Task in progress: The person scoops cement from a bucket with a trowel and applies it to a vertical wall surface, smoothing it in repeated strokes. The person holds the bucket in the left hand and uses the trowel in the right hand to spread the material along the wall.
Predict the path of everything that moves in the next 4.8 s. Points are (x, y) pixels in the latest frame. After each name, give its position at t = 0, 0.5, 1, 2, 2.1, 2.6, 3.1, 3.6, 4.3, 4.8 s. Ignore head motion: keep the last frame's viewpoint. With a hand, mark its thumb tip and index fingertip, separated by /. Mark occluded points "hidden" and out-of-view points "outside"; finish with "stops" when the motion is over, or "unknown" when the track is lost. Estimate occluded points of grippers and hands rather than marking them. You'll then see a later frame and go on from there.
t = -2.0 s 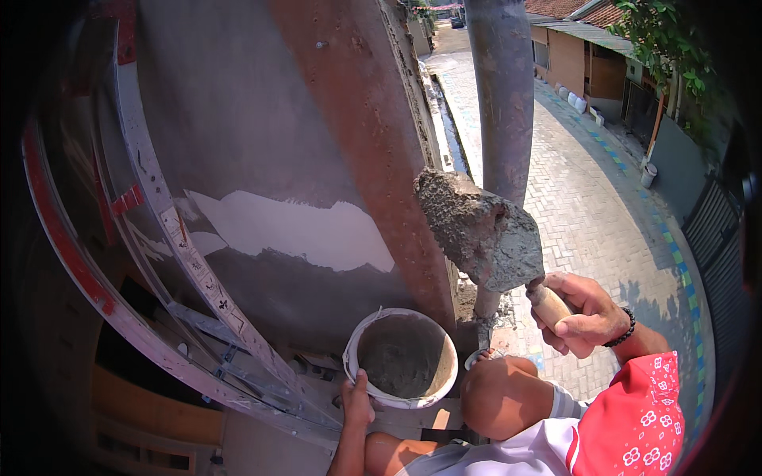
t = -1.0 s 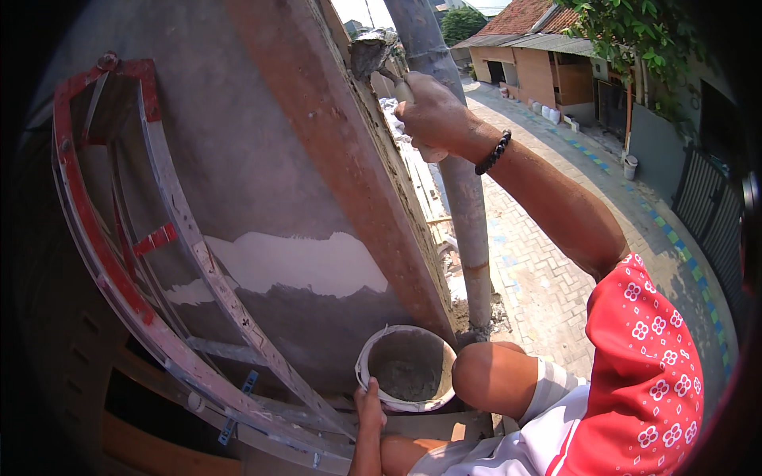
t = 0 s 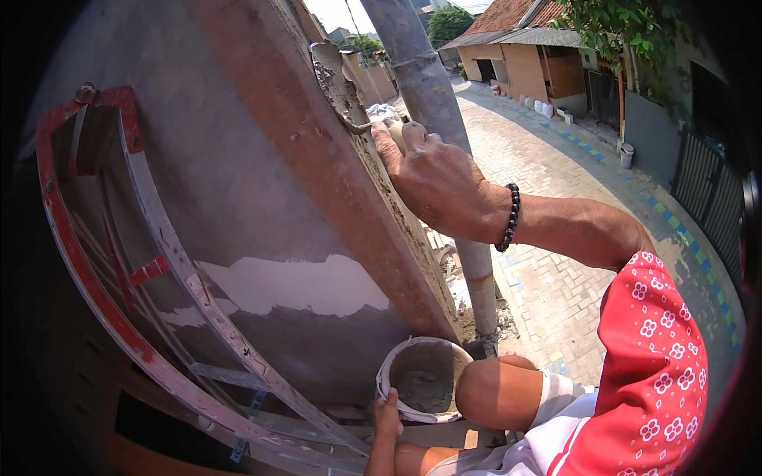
wooden-handled metal trowel: (342, 95) (374, 96) (337, 48) (359, 124) (364, 139) (391, 137) (348, 143) (392, 154) (385, 141) (347, 87)
white cement bucket: (425, 380) (431, 375) (430, 378) (413, 394) (415, 393) (422, 386) (410, 394) (416, 390) (398, 389) (369, 399)
left hand: (393, 389)/(398, 390) (394, 389)/(397, 393) (390, 392)/(396, 397) (381, 402)/(384, 408) (382, 400)/(386, 405) (386, 395)/(392, 398) (379, 401)/(383, 407) (382, 400)/(386, 402) (379, 415)/(367, 410) (344, 434)/(330, 424)
right hand: (415, 171)/(391, 124) (402, 180)/(410, 125) (395, 115)/(377, 74) (420, 187)/(400, 140) (426, 201)/(407, 153) (427, 207)/(420, 164) (419, 212)/(391, 162) (446, 229)/(436, 172) (446, 189)/(432, 156) (406, 93)/(391, 94)

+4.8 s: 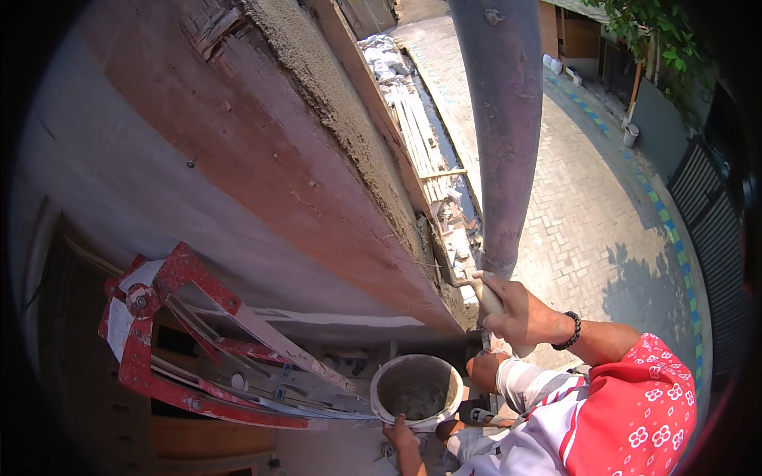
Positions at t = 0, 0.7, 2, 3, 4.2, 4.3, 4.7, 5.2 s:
wooden-handled metal trowel: (441, 257) (450, 271) (529, 313) (429, 381) (424, 419) (429, 420) (459, 387) (495, 302)
white cement bucket: (416, 392) (415, 395) (412, 397) (396, 398) (401, 403) (395, 400) (392, 384) (398, 395)
left hand: (404, 416)/(392, 409) (394, 429)/(386, 422) (378, 437)/(364, 421) (351, 441)/(344, 412) (361, 446)/(353, 414) (356, 444)/(348, 414) (343, 436)/(334, 412) (352, 440)/(344, 420)
right hand: (492, 323)/(475, 278) (524, 354)/(499, 303) (600, 356)/(592, 331) (462, 348)/(442, 328) (488, 409)/(477, 395) (491, 415)/(475, 401) (526, 400)/(502, 379) (538, 350)/(532, 333)

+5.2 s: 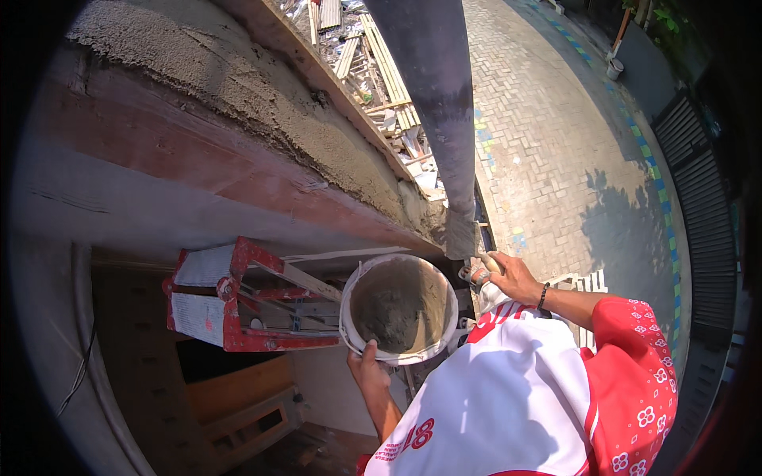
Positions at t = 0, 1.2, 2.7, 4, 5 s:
wooden-handled metal trowel: (461, 239) (414, 211) (417, 208) (412, 213) (422, 220)
right hand: (492, 275)/(489, 262) (427, 262)/(436, 239) (446, 263)/(441, 228) (449, 273)/(441, 237) (449, 272)/(446, 238)

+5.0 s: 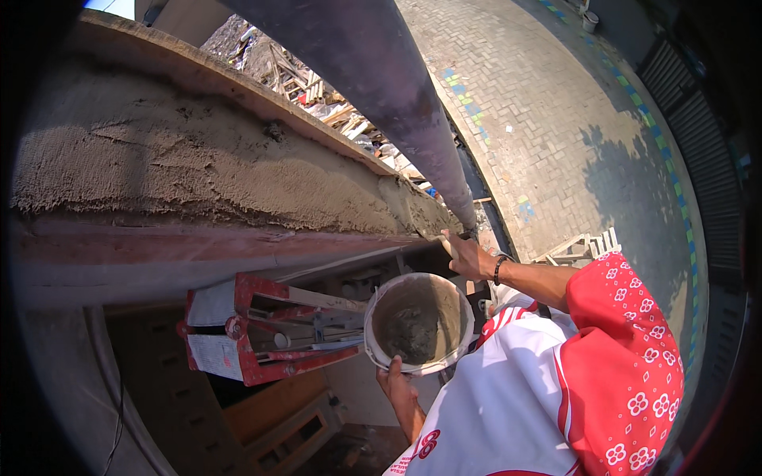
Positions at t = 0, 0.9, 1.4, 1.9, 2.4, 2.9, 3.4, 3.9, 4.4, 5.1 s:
wooden-handled metal trowel: (421, 215) (417, 207) (400, 209) (415, 223) (416, 221) (433, 249) (423, 224) (449, 260) (437, 227) (431, 254)
white cement bucket: (418, 324) (420, 323) (426, 312) (425, 315) (424, 318) (426, 321) (424, 326) (423, 331) (426, 340) (424, 357)
left hand: (397, 358)/(388, 347) (397, 359)/(390, 350) (404, 350)/(397, 341) (403, 353)/(394, 345) (402, 355)/(394, 346) (403, 357)/(397, 349) (404, 364)/(393, 356) (406, 367)/(397, 361) (409, 376)/(399, 372) (412, 390)/(401, 391)
right hand: (458, 265)/(449, 230) (449, 255)/(437, 228) (436, 266)/(429, 221) (460, 277)/(449, 246) (465, 281)/(457, 240) (461, 285)/(456, 261) (448, 263)/(451, 237) (478, 295)/(477, 273) (437, 272)/(444, 251) (418, 313)/(429, 285)

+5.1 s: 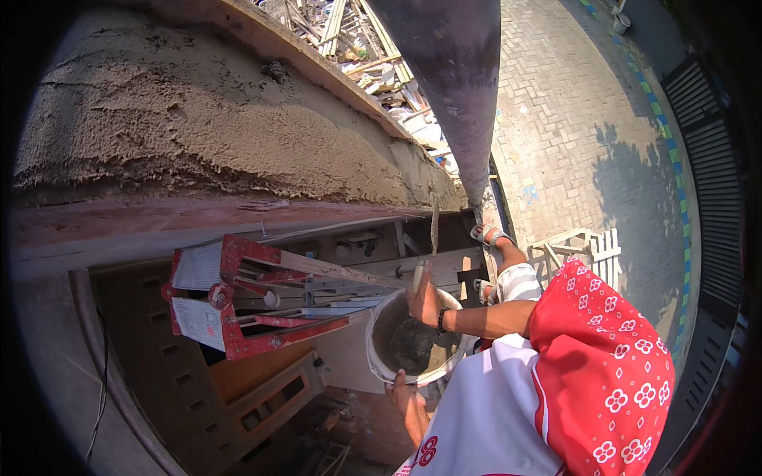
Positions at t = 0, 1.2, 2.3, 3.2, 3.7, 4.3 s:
wooden-handled metal trowel: (435, 228) (432, 219) (448, 214) (455, 210) (444, 208) (462, 213)
white cement bucket: (416, 337) (419, 341) (421, 332) (421, 316) (422, 317) (423, 309)
left hand: (400, 370)/(389, 369) (409, 379)/(397, 379) (408, 370)/(398, 373) (404, 351)/(393, 349) (405, 350)/(396, 346) (405, 344)/(395, 337)
right hand: (414, 290)/(430, 261) (389, 251)/(402, 247) (450, 249)/(454, 250) (458, 246)/(461, 245) (448, 252)/(451, 247) (461, 265)/(466, 262)

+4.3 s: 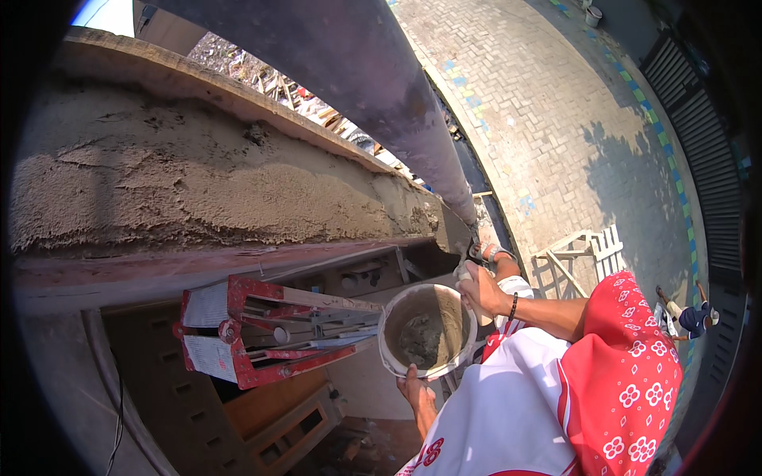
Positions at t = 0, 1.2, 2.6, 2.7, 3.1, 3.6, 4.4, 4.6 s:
wooden-handled metal trowel: (452, 234) (452, 256) (413, 219) (412, 227) (431, 224) (401, 209) (445, 266) (447, 275)
white cement bucket: (427, 331) (424, 328) (425, 327) (424, 329) (425, 325) (426, 330) (429, 317) (428, 314)
left hand: (412, 366)/(403, 361) (409, 363)/(402, 360) (408, 362)/(400, 360) (410, 361)/(403, 358) (408, 358)/(403, 356) (413, 363)/(405, 359) (415, 351)/(406, 346) (414, 350)/(404, 343)
right hand: (457, 285)/(462, 281) (451, 301)/(459, 293) (433, 239)/(439, 252) (434, 251)/(441, 266) (448, 245)/(451, 259) (418, 227)/(426, 240) (484, 291)/(489, 284) (501, 293)/(493, 285)

